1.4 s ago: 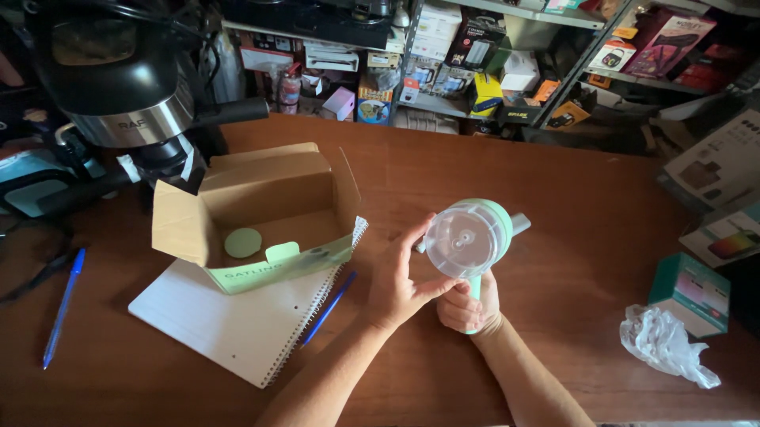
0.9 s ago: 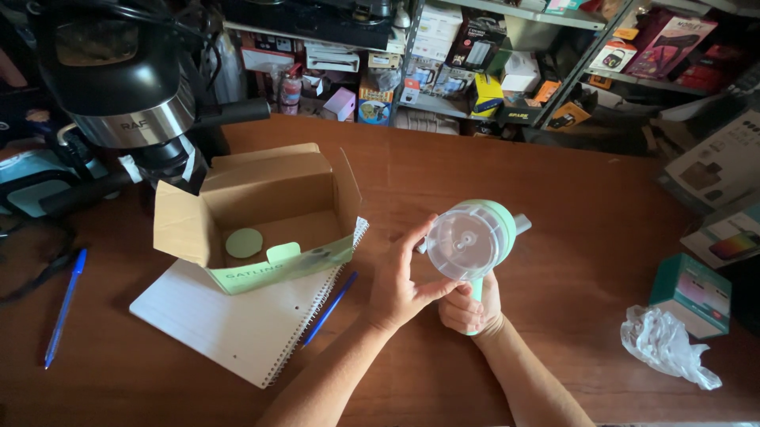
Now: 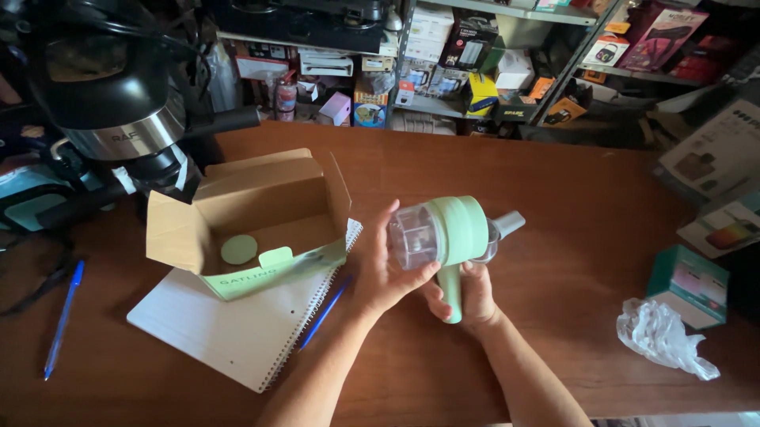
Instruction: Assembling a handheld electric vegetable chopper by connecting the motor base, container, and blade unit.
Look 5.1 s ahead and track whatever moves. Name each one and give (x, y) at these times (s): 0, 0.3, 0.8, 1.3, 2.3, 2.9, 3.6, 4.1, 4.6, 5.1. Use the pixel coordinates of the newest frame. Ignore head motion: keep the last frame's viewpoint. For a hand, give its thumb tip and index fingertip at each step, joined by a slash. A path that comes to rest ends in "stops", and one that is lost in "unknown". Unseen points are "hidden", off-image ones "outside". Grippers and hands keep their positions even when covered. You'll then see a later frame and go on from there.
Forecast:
mint green handheld chopper with clear container: (445, 234) (439, 224) (438, 245) (437, 226) (413, 251) (407, 245) (410, 248) (412, 252) (405, 246) (407, 247)
grey plastic food pusher: (508, 224) (508, 224) (508, 224) (508, 224) (524, 235) (460, 242) (445, 242) (433, 248) (429, 234) (417, 232)
left hand: (437, 265)/(392, 199) (440, 269)/(386, 199) (441, 277)/(417, 208) (388, 234)/(401, 200) (377, 216)/(408, 221) (372, 211)/(408, 220) (383, 214)/(412, 229) (385, 221)/(415, 234) (377, 214)/(411, 225) (373, 218)/(403, 226)
right hand: (472, 258)/(432, 276) (460, 245)/(430, 271) (460, 256)/(425, 271) (442, 266)/(462, 241) (496, 249)/(510, 232) (446, 257)/(464, 242) (465, 268)/(442, 253) (448, 259)/(432, 233) (429, 262)/(420, 230) (428, 269)/(431, 234)

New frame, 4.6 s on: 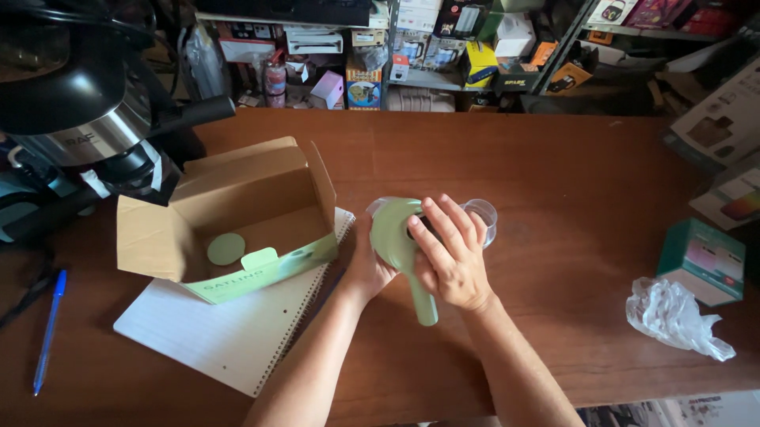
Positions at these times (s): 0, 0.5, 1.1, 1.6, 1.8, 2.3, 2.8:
mint green handheld chopper with clear container: (399, 235) (401, 235) (400, 185) (438, 171) (416, 190) (445, 217) (465, 170)
grey plastic food pusher: (419, 224) (411, 219) (421, 143) (435, 145) (442, 145) (434, 158) (449, 84)
left hand: (367, 203)/(405, 212) (364, 206)/(397, 213) (344, 201)/(387, 187) (382, 226)/(379, 183) (379, 223)/(370, 184) (447, 289)/(417, 142) (445, 232)/(403, 26)
right hand: (421, 254)/(410, 221) (420, 262)/(421, 224) (428, 234)/(427, 221) (461, 214)/(450, 219) (448, 233)/(444, 227) (512, 248)/(504, 190) (549, 197)/(543, 134)

